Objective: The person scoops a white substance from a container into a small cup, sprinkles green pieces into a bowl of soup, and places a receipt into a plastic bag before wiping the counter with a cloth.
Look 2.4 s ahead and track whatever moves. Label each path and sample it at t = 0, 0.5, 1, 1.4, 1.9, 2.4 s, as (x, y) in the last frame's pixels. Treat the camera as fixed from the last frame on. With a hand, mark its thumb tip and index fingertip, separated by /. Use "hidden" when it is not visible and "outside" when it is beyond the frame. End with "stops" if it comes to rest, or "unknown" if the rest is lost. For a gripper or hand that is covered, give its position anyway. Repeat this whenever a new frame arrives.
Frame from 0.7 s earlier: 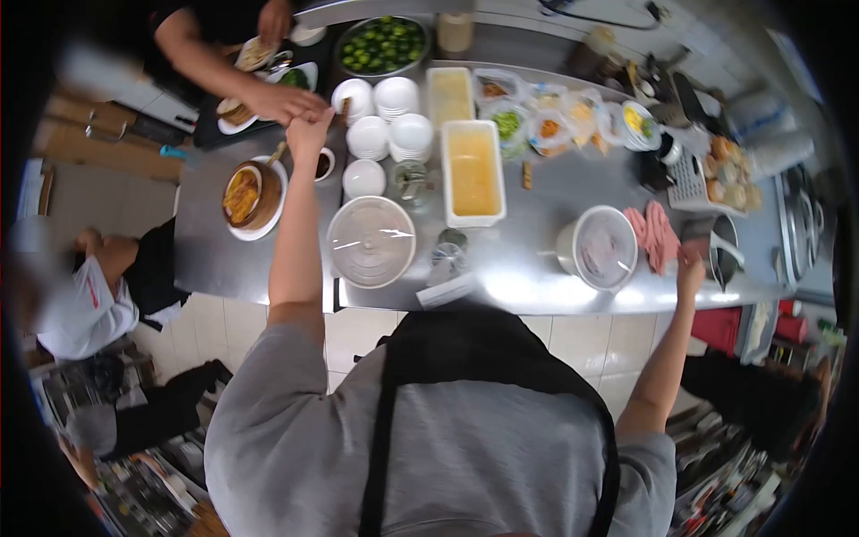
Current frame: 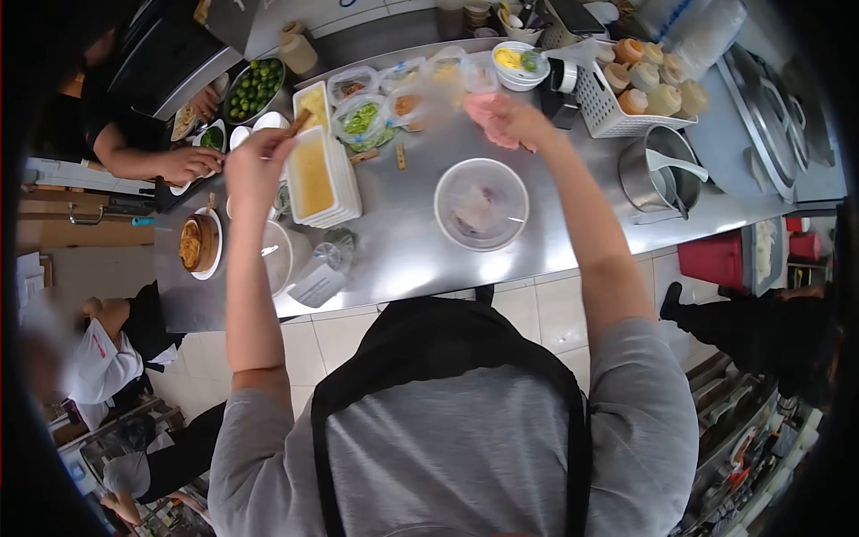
pink cleaning cloth: (494, 118) (585, 244) (582, 197) (593, 200) (482, 219) (557, 207)
round white tub with clear lid: (481, 204) (481, 204) (479, 203) (461, 227) (416, 246) (432, 203)
small brown wooden clip: (298, 124) (390, 158) (384, 167) stops
left hand: (288, 137)/(279, 132) (432, 155)/(418, 132) (452, 193)/(445, 180) (430, 244)/(422, 212) (390, 287)/(374, 256) (367, 304)/(349, 297)
right hand: (508, 120)/(495, 103) (596, 232)/(594, 219) (583, 212)/(582, 196) (572, 212)/(582, 187) (459, 242)/(442, 221) (539, 205)/(537, 188)

